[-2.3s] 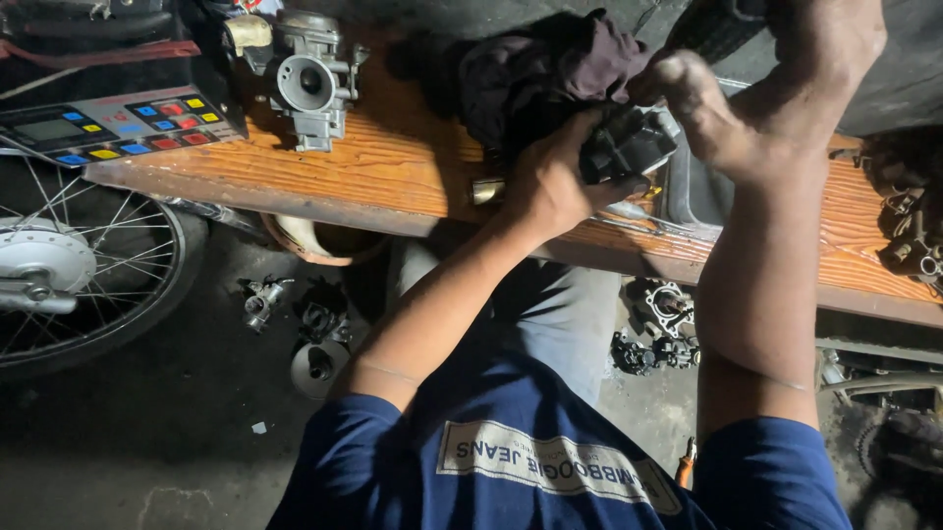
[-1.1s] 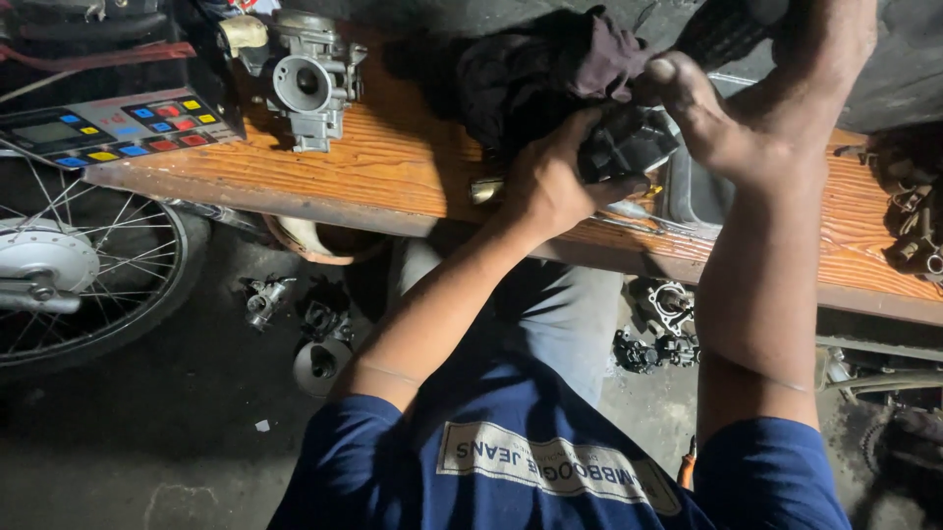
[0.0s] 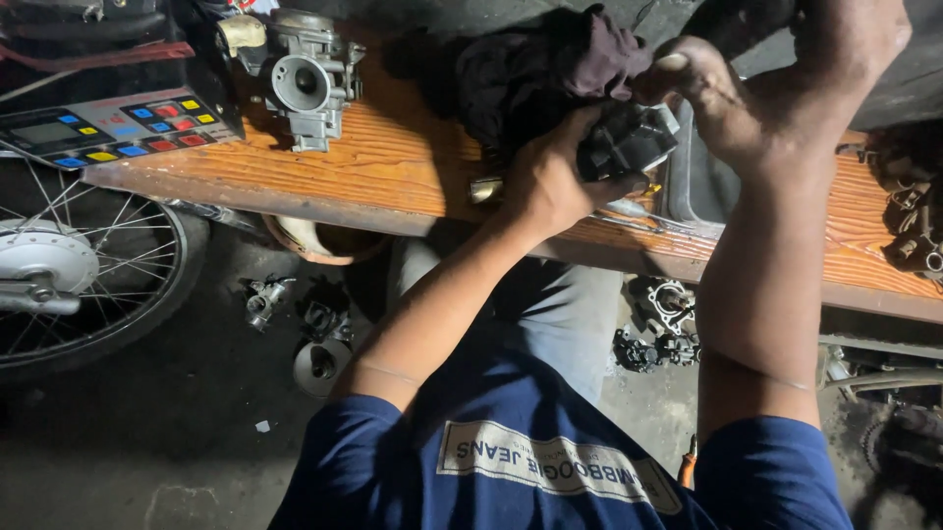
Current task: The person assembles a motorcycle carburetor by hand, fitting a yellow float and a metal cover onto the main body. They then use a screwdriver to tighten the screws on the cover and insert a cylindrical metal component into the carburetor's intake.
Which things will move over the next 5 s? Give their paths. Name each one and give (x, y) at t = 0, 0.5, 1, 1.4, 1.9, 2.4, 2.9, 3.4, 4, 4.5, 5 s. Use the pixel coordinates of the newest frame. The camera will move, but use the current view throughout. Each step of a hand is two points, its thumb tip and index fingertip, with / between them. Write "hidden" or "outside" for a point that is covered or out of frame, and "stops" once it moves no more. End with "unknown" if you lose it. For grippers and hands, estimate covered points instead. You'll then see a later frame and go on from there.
right hand: (670, 58)/(760, 29) (691, 46)/outside (697, 31)/(764, 17) (662, 15)/(765, 8) (691, 21)/(758, 24) (694, 20)/(734, 32) (708, 37)/(770, 12) (677, 17)/outside (669, 38)/(772, 11) (679, 28)/(740, 39) (703, 26)/(780, 20)

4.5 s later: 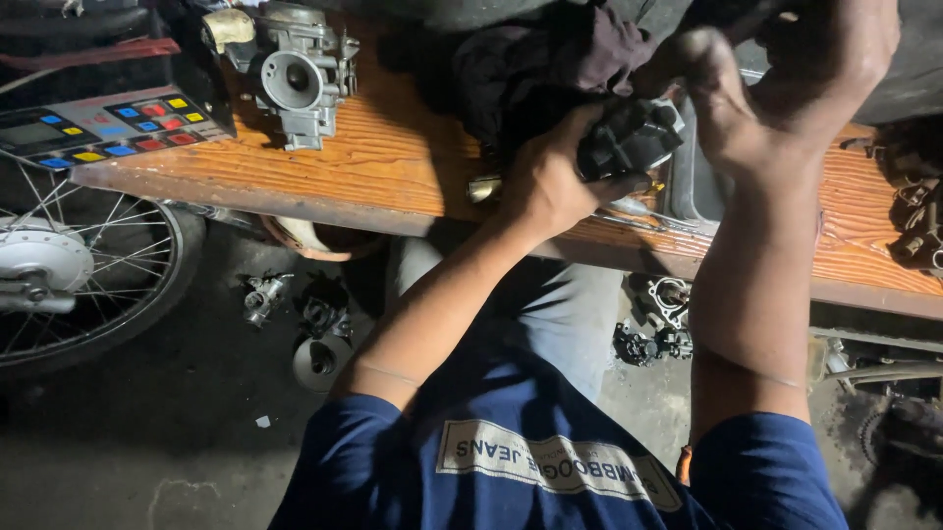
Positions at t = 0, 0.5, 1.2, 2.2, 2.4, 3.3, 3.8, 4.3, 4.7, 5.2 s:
screwdriver with red and black handle: (715, 18) (718, 15) hidden (731, 21) (715, 27) (714, 41) (705, 36) (702, 34) (704, 33) (711, 32)
right hand: (687, 26)/(751, 36) (712, 24)/(793, 17) unknown

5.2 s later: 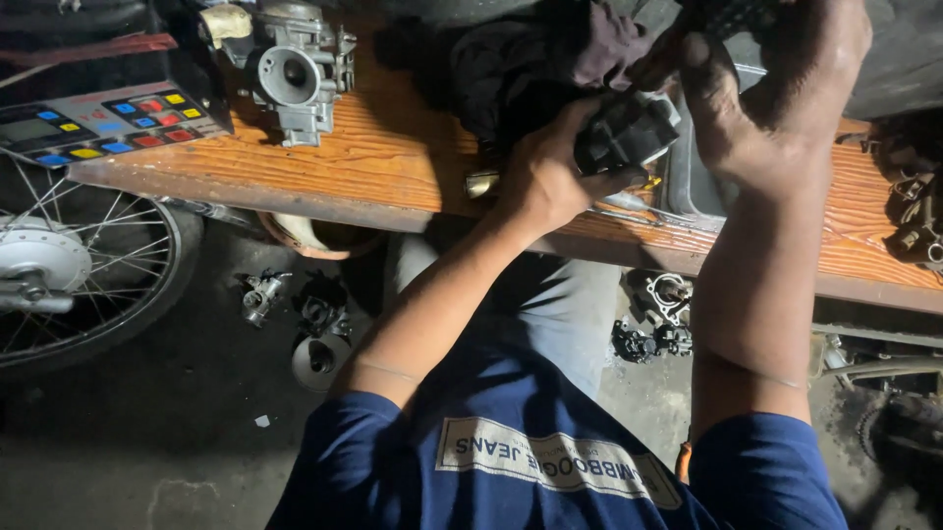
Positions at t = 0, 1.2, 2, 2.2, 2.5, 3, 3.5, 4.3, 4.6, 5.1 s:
grey carburetor with yellow knob: (626, 131) (625, 130) (628, 133) (623, 135) (601, 111) (538, 151) (511, 146) (526, 150) (521, 150) (497, 157)
screwdriver with red and black handle: (701, 22) (691, 22) (718, 30) (778, 32) (760, 75) (651, 42) (650, 48) hidden hidden hidden
left hand: (639, 182)/(605, 101) (638, 182)/(606, 104) (640, 183)/(606, 109) (638, 178)/(609, 99) (615, 162)/(572, 81) (481, 184)/(508, 155) (469, 201)/(477, 180) (480, 211)/(466, 141) (482, 213)/(459, 117) (511, 222)/(454, 106)
right hand: (690, 41)/outside (668, 27)/(722, 1) (674, 54)/outside outside/(753, 47) (815, 17)/outside (639, 86)/(654, 21) (620, 90)/(654, 33) (561, 166)/(560, 84) (538, 149)/(547, 73) (495, 149)/(509, 76)

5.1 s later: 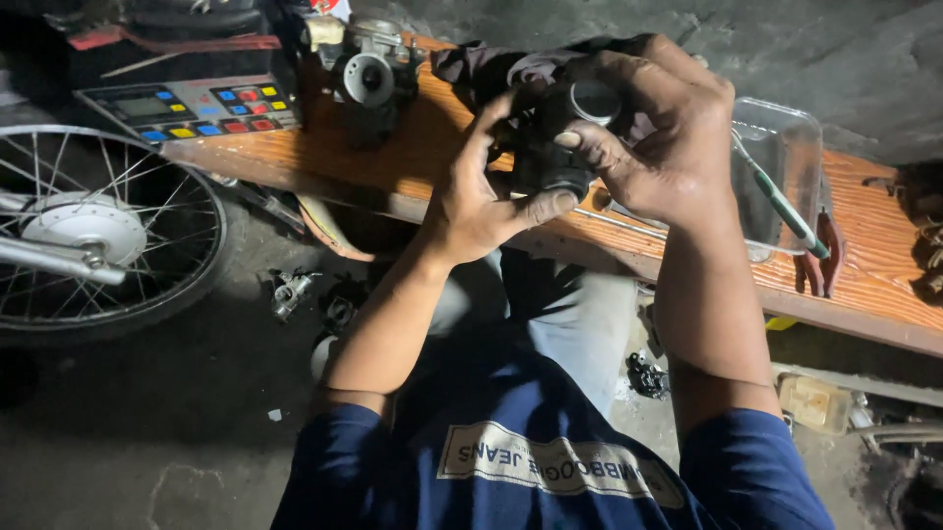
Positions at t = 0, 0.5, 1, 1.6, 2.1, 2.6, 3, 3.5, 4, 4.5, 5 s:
grey carburetor with yellow knob: (560, 140) (517, 143) (490, 153) (482, 162) (483, 173) (474, 165) (501, 173) (513, 184) (518, 188) (498, 168) (505, 174)
brass cylindrical throttle slide: (528, 185) (528, 185) (528, 185) (528, 185) (532, 189) (537, 164) (587, 138) (610, 136) (630, 142) (610, 169) (618, 181)
left hand: (564, 202)/(524, 97) (525, 201)/(456, 119) (486, 210)/(450, 144) (488, 210)/(453, 147) (493, 221)/(456, 158) (481, 214)/(447, 154) (504, 226)/(475, 171) (529, 234)/(508, 159) (533, 232)/(524, 175) (512, 201)/(491, 149) (516, 208)/(483, 152)
right hand: (565, 126)/(580, 70) (586, 138)/(594, 79) (570, 164)/(576, 137) (530, 212)/(534, 180) (535, 219)/(534, 173) (538, 184)/(547, 151) (591, 154)/(589, 125) (619, 149)/(627, 116) (634, 166)/(654, 113) (610, 196)/(638, 146) (616, 208)/(649, 158)

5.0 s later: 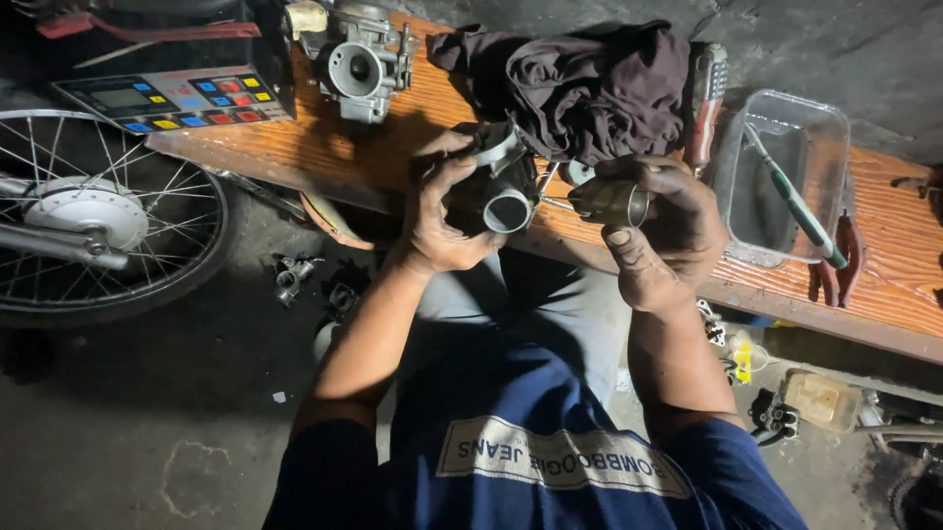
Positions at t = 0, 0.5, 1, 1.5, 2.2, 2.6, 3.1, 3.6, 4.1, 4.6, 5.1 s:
brass cylindrical throttle slide: (611, 202) (606, 201) (603, 190) (576, 190) (529, 188) (525, 185) (523, 184) (523, 188) (526, 190) (520, 190) (519, 180)
left hand: (508, 218)/(471, 162) (508, 221)/(474, 162) (523, 237)/(477, 173) (525, 242)/(481, 163) (524, 246)/(471, 165) (523, 244)/(467, 153) (521, 248)/(479, 155) (523, 245)/(477, 154) (522, 247)/(482, 153) (520, 249)/(481, 153) (519, 252)/(506, 117)
right hand: (608, 230)/(647, 175) (606, 230)/(642, 176) (605, 220)/(644, 168) (579, 214)/(602, 157) (522, 196)/(542, 155) (521, 195)/(536, 155) (518, 201)/(538, 159) (515, 207)/(529, 168) (528, 205)/(533, 168) (519, 215)/(528, 178) (513, 208)/(525, 160)

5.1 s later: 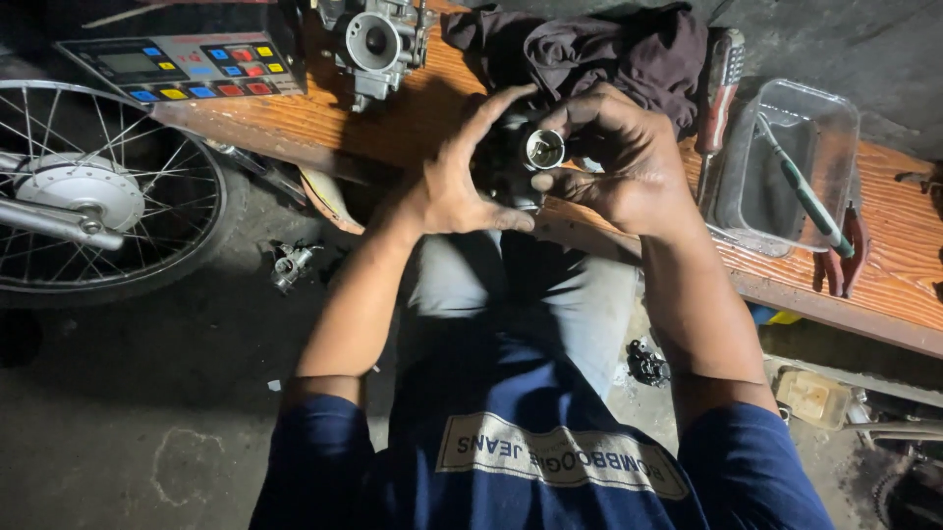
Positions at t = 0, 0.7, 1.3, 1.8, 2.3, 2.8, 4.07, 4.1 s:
grey carburetor with yellow knob: (511, 159) (516, 145) (513, 144) (513, 137) (523, 120) (518, 125) (518, 134) (518, 137)
left hand: (535, 228)/(527, 89) (531, 185)/(537, 85) (527, 181)/(534, 94) (521, 171)/(527, 86) (522, 176)/(512, 68) (505, 161)/(500, 69) (506, 162)/(525, 85) (506, 162)/(526, 88)
right hand: (534, 180)/(548, 131) (540, 169)/(550, 117) (535, 167)/(548, 138) (538, 152)/(557, 143) (554, 97)/(566, 94) (543, 88)/(554, 87) (537, 120)/(552, 114) (538, 123)/(553, 117)

